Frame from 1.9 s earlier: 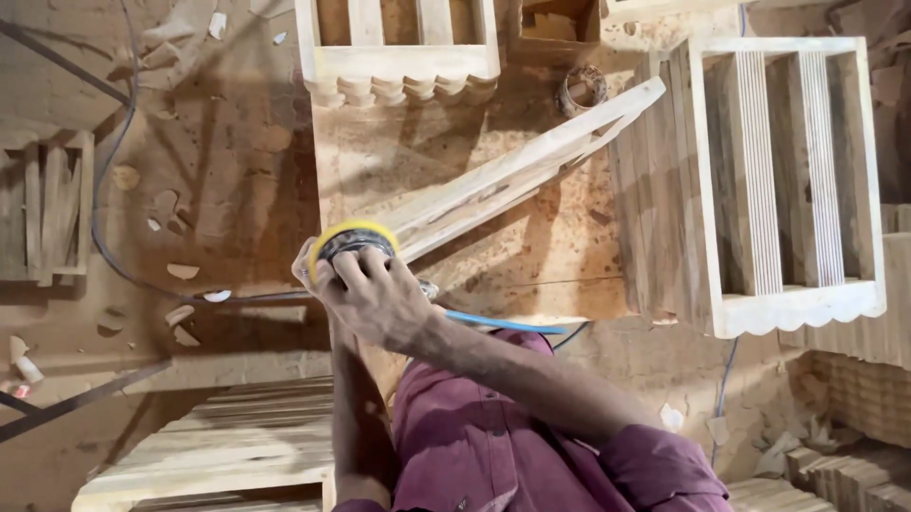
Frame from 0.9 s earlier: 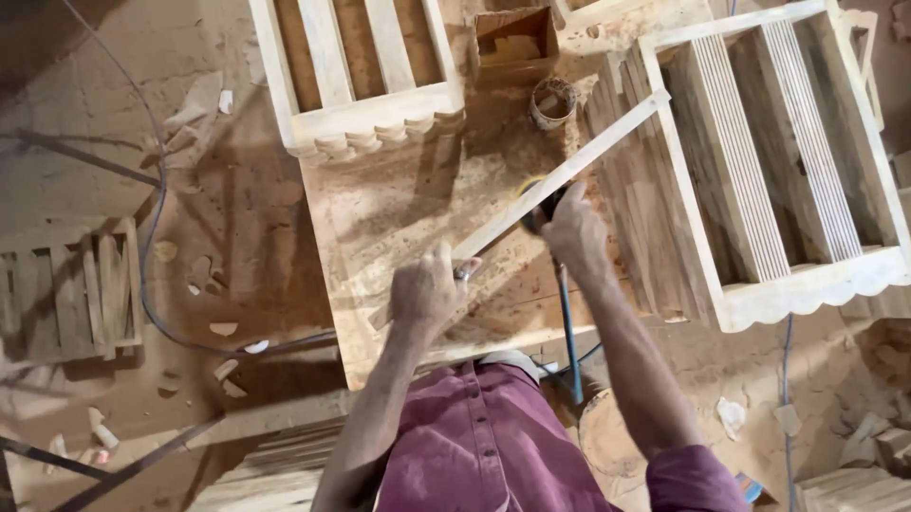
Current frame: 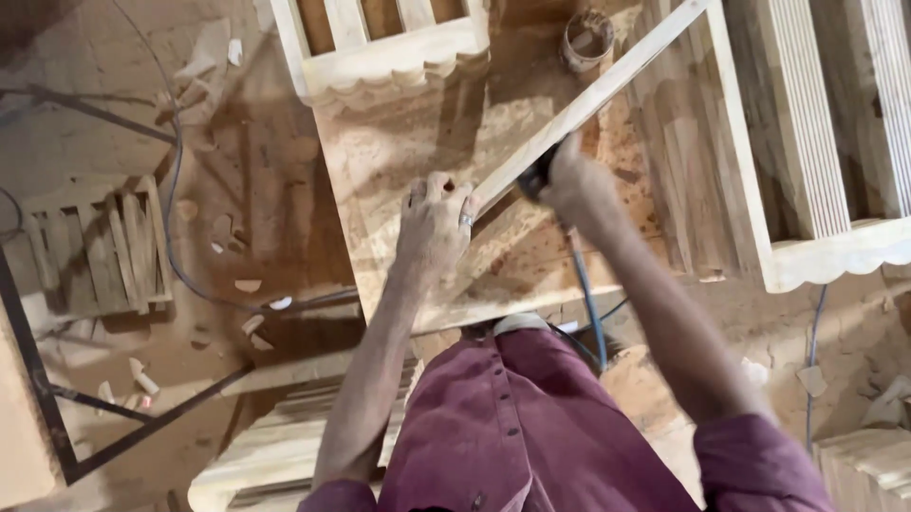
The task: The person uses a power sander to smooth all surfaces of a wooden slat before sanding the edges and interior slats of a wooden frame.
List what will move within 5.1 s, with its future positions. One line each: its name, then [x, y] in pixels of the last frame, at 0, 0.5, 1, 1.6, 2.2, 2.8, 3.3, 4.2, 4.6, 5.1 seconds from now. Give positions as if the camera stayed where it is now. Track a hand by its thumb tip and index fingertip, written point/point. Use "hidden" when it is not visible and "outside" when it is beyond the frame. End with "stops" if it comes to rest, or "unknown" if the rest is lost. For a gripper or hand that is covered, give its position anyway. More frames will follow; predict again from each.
black power sander with yellow pad: [539, 174] [462, 242] [588, 114] [527, 162] [526, 169] [509, 187] [469, 229] [538, 134] [549, 113] [512, 152]
slatted wooden frame with scalloped edge: [548, 142] [545, 140] [575, 115] [563, 78] [560, 88] [545, 114] [515, 121] [521, 55] [527, 66] [522, 63]
left hand: [474, 193]/[472, 182] [471, 187]/[467, 175] [473, 184]/[463, 179] [481, 184]/[452, 181] [480, 195]/[449, 197] [479, 191]/[449, 189] [471, 177]/[443, 179] [437, 156]/[411, 150] [444, 175]/[416, 173] [453, 161]/[426, 153]
right hand: [526, 172]/[567, 129] [437, 262]/[456, 224] [572, 139]/[615, 112] [508, 165]/[540, 148] [516, 166]/[527, 147] [494, 185]/[527, 161] [449, 241]/[466, 225] [527, 143]/[553, 124] [528, 122]/[548, 99] [507, 165]/[526, 145]

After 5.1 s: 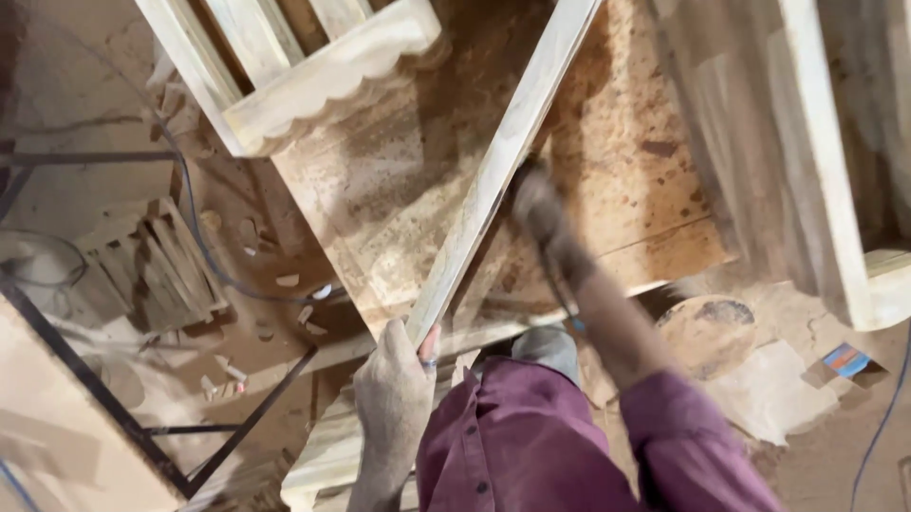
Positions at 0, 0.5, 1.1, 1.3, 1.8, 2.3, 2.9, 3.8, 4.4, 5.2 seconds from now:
black power sander with yellow pad: [527, 176] [503, 252] [478, 262] [498, 214] [532, 139] [616, 301] [705, 327] [533, 178] [523, 193] [526, 239]
slatted wooden frame with scalloped edge: [498, 168] [489, 212] [465, 196] [448, 169] [454, 122] [540, 199] [561, 241] [537, 164] [532, 147] [519, 228]
left hand: [436, 329]/[404, 324] [442, 321]/[409, 320] [389, 276]/[363, 281] [352, 253]/[332, 261] [378, 235]/[350, 243] [571, 172]/[554, 180] [492, 219]/[518, 213] [476, 292]/[439, 292] [472, 292]/[440, 298] [502, 299]/[463, 303]
right hand: [523, 194]/[542, 165] [492, 262]/[506, 236] [482, 267]/[482, 253] [505, 219]/[508, 201] [542, 137]/[547, 114] [609, 315]/[642, 288] [682, 335]/[720, 330] [544, 178]/[561, 148] [535, 162]/[556, 138] [521, 257]/[529, 227]

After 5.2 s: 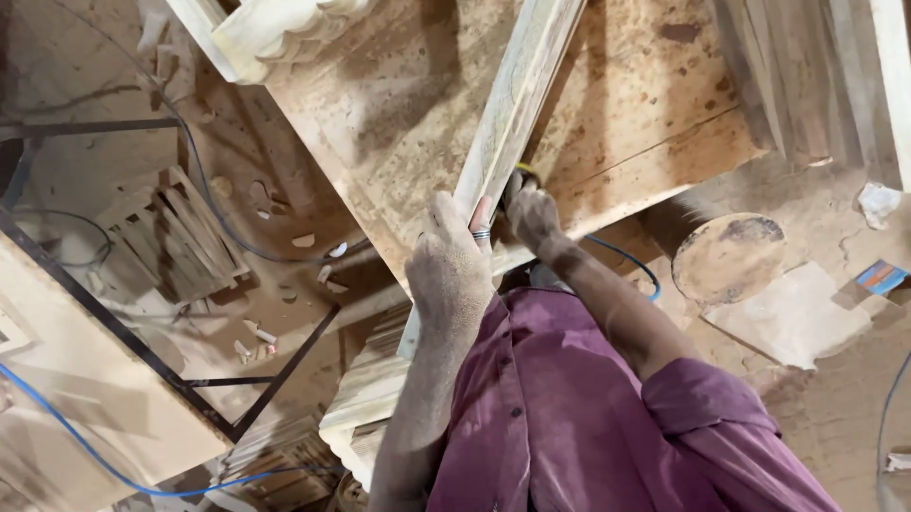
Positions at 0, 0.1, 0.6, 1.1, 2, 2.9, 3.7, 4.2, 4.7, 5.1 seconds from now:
black power sander with yellow pad: [520, 185] [515, 202] [508, 172] [587, 21] [531, 122] [519, 164] outside [542, 99] [499, 167] [488, 208]
slatted wooden frame with scalloped edge: [501, 128] [501, 129] [459, 96] [466, 56] [521, 92] [493, 120] [514, 76] [518, 99] [513, 104] [513, 90]
left hand: [490, 203]/[452, 213] [485, 200]/[449, 210] [399, 158]/[376, 174] [403, 147]/[377, 162] [506, 184]/[473, 198] [462, 163]/[432, 168] [487, 162]/[448, 154] [484, 171]/[469, 185] [474, 163]/[467, 138] [458, 159]/[453, 142]
right hand: [516, 204]/[522, 172] [515, 213]/[518, 186] [518, 181]/[514, 160] [589, 47]/outside [528, 122]/[542, 77] [521, 184]/[539, 145] outside [532, 93]/[585, 30] [495, 181]/[519, 136] [487, 237]/[495, 196]

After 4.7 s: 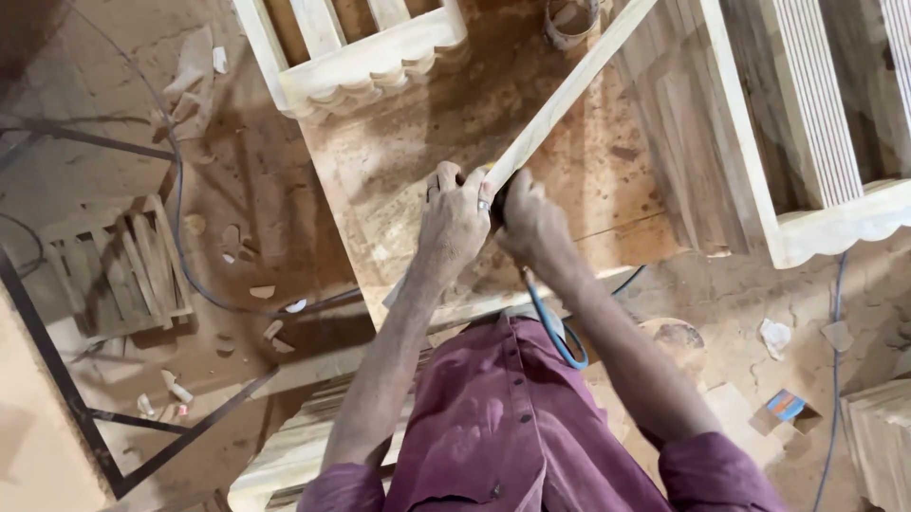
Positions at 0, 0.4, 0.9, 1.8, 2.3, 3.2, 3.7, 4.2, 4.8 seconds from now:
black power sander with yellow pad: [500, 199] [480, 236] [616, 77] outside [715, 132] [628, 142] [583, 142] [609, 183] [669, 111]
slatted wooden frame with scalloped edge: [527, 145] [529, 135] [526, 146] [425, 257] [420, 241] [407, 257] [408, 250] [406, 252] [408, 243]
left hand: [488, 182]/[484, 164] [476, 176]/[473, 165] [478, 197]/[473, 190] [511, 222]/[492, 195] [459, 203]/[456, 200] [512, 210]/[466, 216] [533, 212]/[478, 194] [533, 201]/[484, 200] [436, 207]/[394, 213]
right hand: [494, 210]/[521, 178] [474, 262]/[489, 226] [604, 94]/[653, 53] outside [727, 137]/[770, 68] [625, 144]/[653, 88] [551, 146]/[580, 102] [614, 169]/[626, 130] [681, 90]/[715, 7]

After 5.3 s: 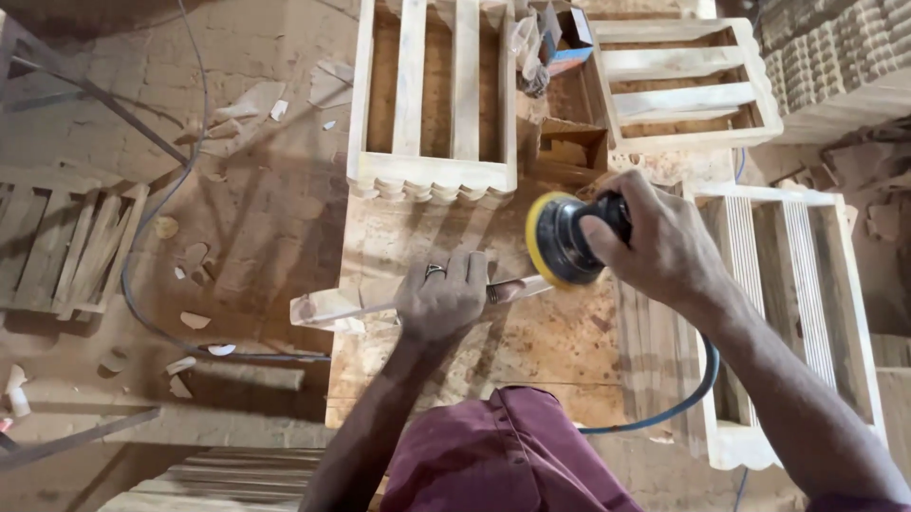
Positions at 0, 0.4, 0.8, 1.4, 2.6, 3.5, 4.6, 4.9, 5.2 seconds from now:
black power sander with yellow pad: [575, 238] [567, 238] [584, 240] [575, 245] [520, 226] [500, 225] [534, 247] [584, 216] [482, 254]
slatted wooden frame with scalloped edge: [463, 292] [460, 294] [454, 292] [453, 292] [453, 279] [452, 282] [455, 290] [460, 287] [443, 287]
left hand: [512, 271]/[465, 271] [510, 268]/[463, 265] [519, 272]/[462, 265] [530, 274]/[477, 275] [466, 260]/[405, 228] [466, 266]/[400, 255] [479, 287]/[418, 284] [484, 297]/[423, 277] [409, 263]/[399, 264]
right hand: [592, 224]/[609, 201] [565, 235]/[597, 199] [580, 238]/[611, 204] [559, 238]/[593, 221] [529, 215]/[554, 174] [496, 221]/[516, 175] [529, 238]/[551, 203] [579, 206]/[609, 178] [490, 263]/[509, 207]

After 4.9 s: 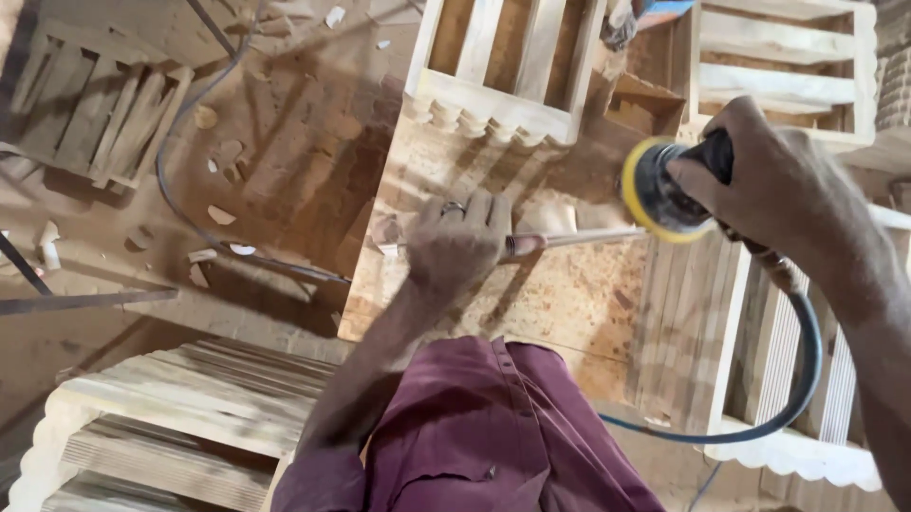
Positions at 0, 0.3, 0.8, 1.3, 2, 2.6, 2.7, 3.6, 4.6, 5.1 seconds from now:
black power sander with yellow pad: [675, 186] [563, 200] [541, 231] [552, 225] [523, 242] [597, 227] [605, 210] [574, 212] [488, 202] [465, 205]
slatted wooden frame with scalloped edge: [524, 232] [506, 228] [504, 236] [496, 219] [526, 240] [542, 244] [546, 236] [533, 225] [569, 223] [578, 207]
left hand: [548, 246]/[487, 214] [477, 195]/[467, 194] [438, 257]/[420, 222] [441, 238]/[422, 215] [451, 266]/[435, 233] [451, 255]/[437, 226] [454, 252]/[440, 221] [472, 245]/[456, 214] [464, 229]/[451, 196] [469, 230]/[457, 193]
right hand: [674, 174]/[714, 152] [569, 211]/[606, 156] [548, 223]/[572, 184] [563, 230]/[579, 194] [539, 237]/[542, 212] [588, 242]/[608, 189] [598, 224]/[622, 171] [562, 225]/[596, 180] [496, 206]/[519, 159] [470, 221]/[492, 153]

